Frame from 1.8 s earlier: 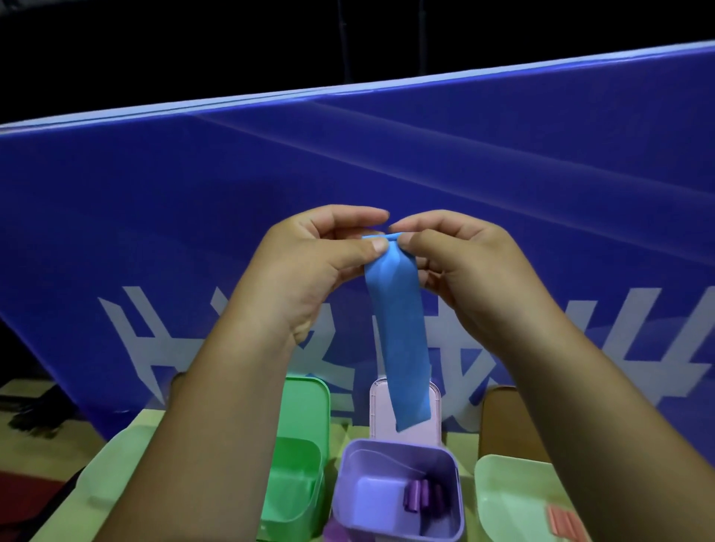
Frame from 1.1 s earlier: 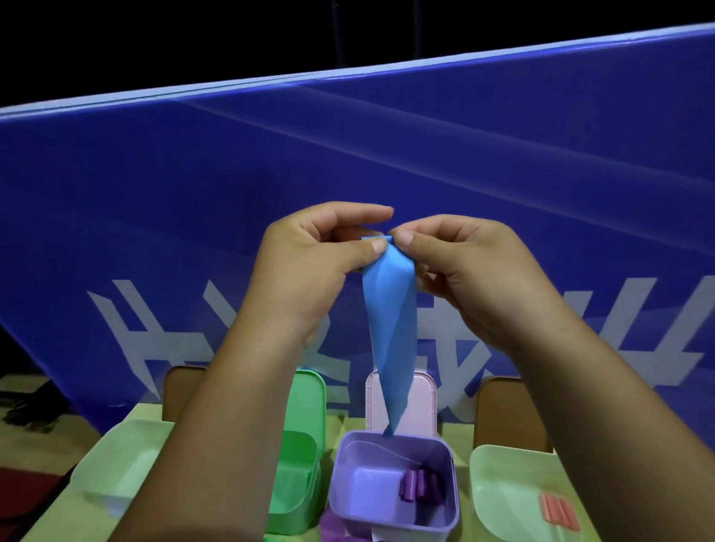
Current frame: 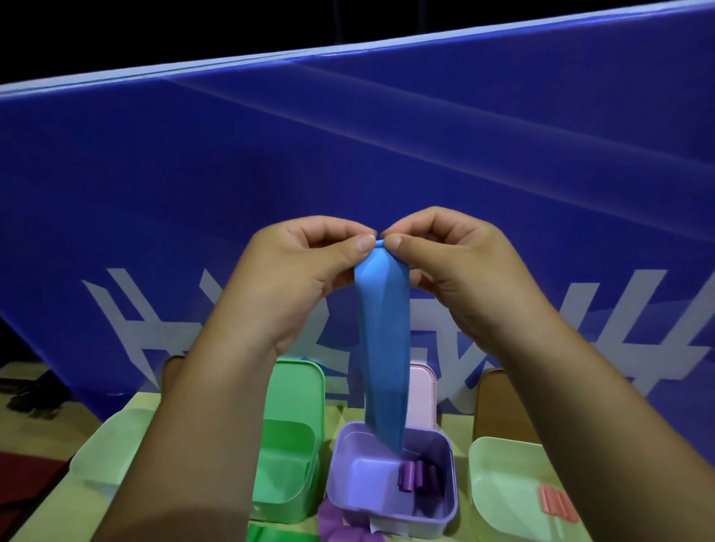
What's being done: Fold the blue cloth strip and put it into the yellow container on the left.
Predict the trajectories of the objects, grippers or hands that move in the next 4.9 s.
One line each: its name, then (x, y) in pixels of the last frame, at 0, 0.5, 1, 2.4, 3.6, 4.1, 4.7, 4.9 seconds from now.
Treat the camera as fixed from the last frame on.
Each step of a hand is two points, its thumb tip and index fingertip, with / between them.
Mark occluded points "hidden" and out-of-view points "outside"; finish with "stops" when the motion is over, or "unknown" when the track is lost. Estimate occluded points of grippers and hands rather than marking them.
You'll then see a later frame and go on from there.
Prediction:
blue cloth strip: (383, 333) (376, 322) (369, 349) (370, 324) (370, 335) (391, 337) (391, 330) (384, 342)
left hand: (364, 244)/(367, 239) (360, 257)/(360, 234) (349, 260)/(346, 233) (352, 264)/(353, 251) (356, 273)/(350, 249) (362, 276)/(361, 264) (357, 283)/(352, 258) (349, 274)/(355, 270)
right hand: (399, 243)/(390, 243) (385, 241)/(382, 242) (377, 248)/(377, 231) (385, 258)/(379, 246) (392, 262)/(382, 251) (400, 270)/(390, 254) (391, 269)/(383, 257) (389, 273)/(381, 258)

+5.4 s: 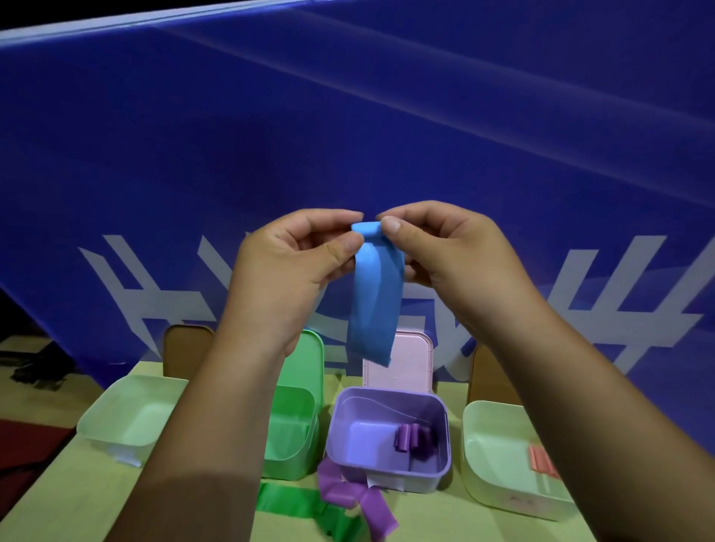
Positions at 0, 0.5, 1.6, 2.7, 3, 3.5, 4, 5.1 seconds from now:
blue cloth strip: (375, 291) (383, 286) (374, 289) (379, 284) (371, 286) (378, 287) (382, 284) (384, 272)
left hand: (353, 240)/(355, 219) (359, 245)/(358, 230) (355, 250)/(353, 227) (353, 249)/(354, 239) (349, 253)/(353, 237) (355, 268)/(352, 250) (361, 269)/(354, 239) (363, 262)/(357, 230)
right hand: (392, 224)/(384, 223) (393, 236)/(385, 218) (386, 230)/(382, 229) (385, 240)/(381, 229) (377, 243)/(376, 233) (385, 252)/(382, 241) (387, 245)/(384, 246) (392, 241)/(390, 240)

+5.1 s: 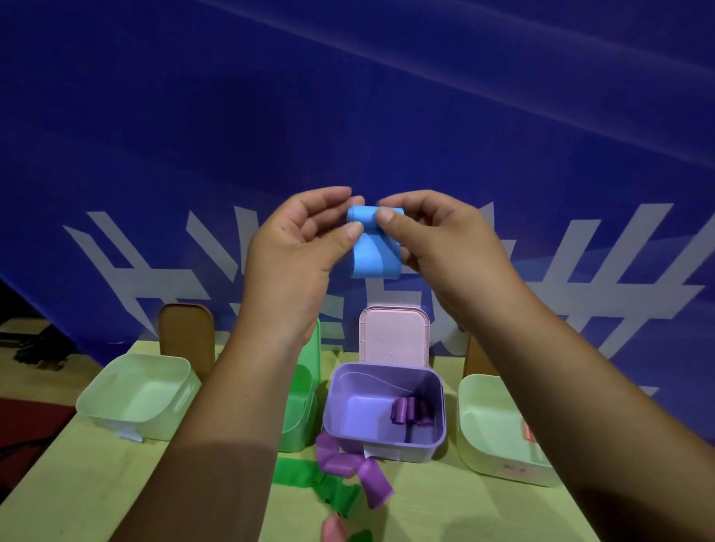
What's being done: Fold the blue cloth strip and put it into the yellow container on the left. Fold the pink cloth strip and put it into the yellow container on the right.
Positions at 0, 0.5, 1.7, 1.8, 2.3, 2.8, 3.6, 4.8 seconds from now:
blue cloth strip: (375, 242) (370, 240) (213, 310) (197, 319) (154, 359) (181, 387) (193, 399) hidden
left hand: (354, 233)/(346, 198) (356, 229)/(360, 227) (213, 320)/(213, 303) (197, 328)/(197, 313) (150, 362)/(152, 353) (178, 386)/(177, 384) (191, 396)/(187, 394) (238, 461)/(244, 469)
right hand: (383, 209)/(382, 208) (377, 236)/(375, 215) (203, 334)/(220, 311) (185, 342)/(203, 321) (168, 371)/(161, 363) (181, 387)/(182, 386) (185, 377)/(174, 379) (260, 427)/(256, 433)

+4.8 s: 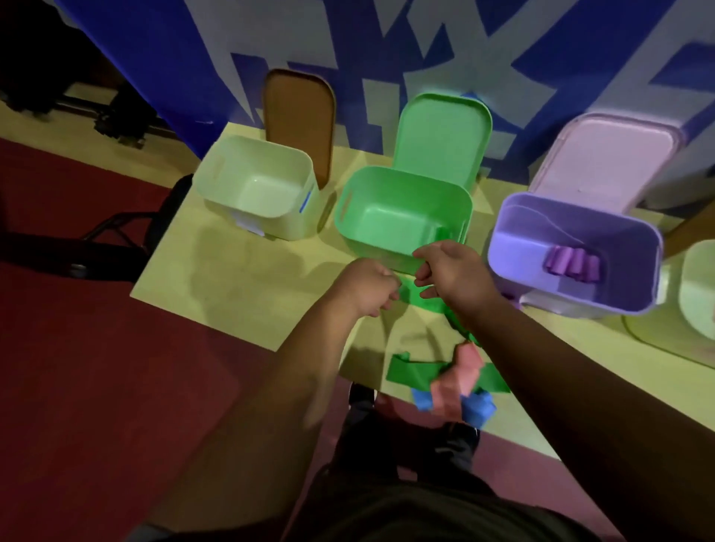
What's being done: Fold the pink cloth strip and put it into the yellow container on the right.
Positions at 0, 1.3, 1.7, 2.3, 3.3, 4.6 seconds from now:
pink cloth strip: (457, 380) (485, 301) (594, 233) outside outside outside
left hand: (390, 282)/(394, 291) (501, 307)/(511, 284) (608, 220)/(612, 214) outside outside outside
right hand: (424, 253)/(417, 259) (530, 293)/(522, 286) (644, 205)/(622, 200) outside outside outside

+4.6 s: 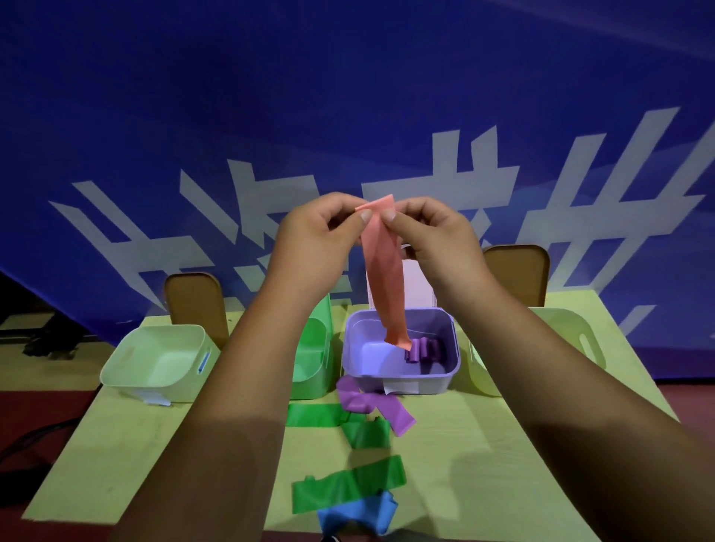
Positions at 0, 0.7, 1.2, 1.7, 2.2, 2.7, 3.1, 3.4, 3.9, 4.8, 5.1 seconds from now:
pink cloth strip: (384, 268) (383, 271) (388, 267) (393, 270) (383, 266) (381, 262) (372, 257) (366, 256) (369, 256) (368, 252) (378, 257)
left hand: (362, 212)/(373, 210) (366, 202)/(375, 203) (369, 207)/(379, 205) (370, 211)/(377, 207) (367, 221)/(368, 206) (357, 217)/(360, 201) (356, 214)/(354, 200) (351, 208)/(352, 199) (354, 213)/(351, 191) stops
right hand: (390, 215)/(388, 217) (387, 205)/(387, 207) (389, 208)/(387, 208) (389, 205)/(386, 210) (385, 212)/(380, 208) (373, 203)/(374, 197) (370, 203)/(368, 195) (370, 206)/(369, 193) (371, 202)/(372, 195) (371, 193)/(369, 190) (377, 191)/(377, 188)

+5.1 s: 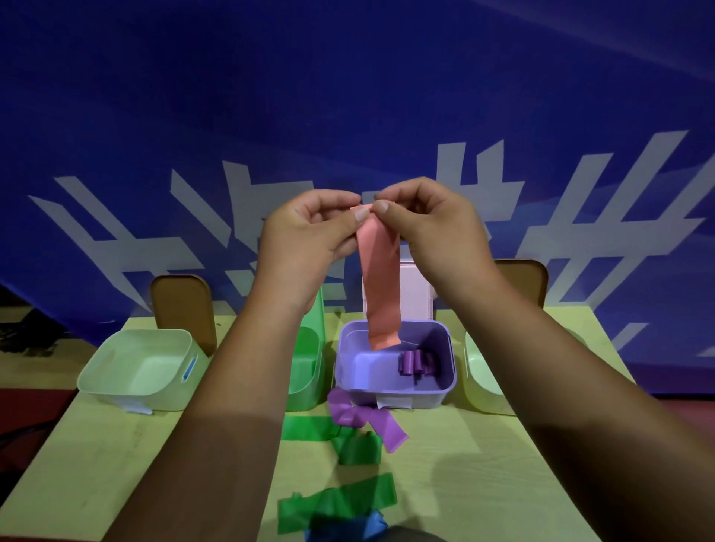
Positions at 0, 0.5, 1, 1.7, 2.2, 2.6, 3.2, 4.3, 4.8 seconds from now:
pink cloth strip: (381, 275) (380, 268) (384, 273) (396, 274) (392, 264) (407, 252) (414, 277) (418, 291) (383, 298)
left hand: (362, 216)/(355, 206) (368, 219)/(363, 208) (369, 219)/(367, 208) (375, 220)/(373, 205) (382, 211)/(376, 190) (393, 201)/(387, 192) (394, 231)/(383, 206) (398, 242)/(391, 229) (361, 244)/(356, 232)
right hand: (382, 205)/(382, 203) (389, 207)/(389, 202) (391, 214)/(393, 207) (398, 210)/(399, 198) (406, 200)/(405, 193) (412, 198)/(412, 186) (417, 217)/(417, 203) (428, 233)/(425, 228) (387, 232)/(383, 230)

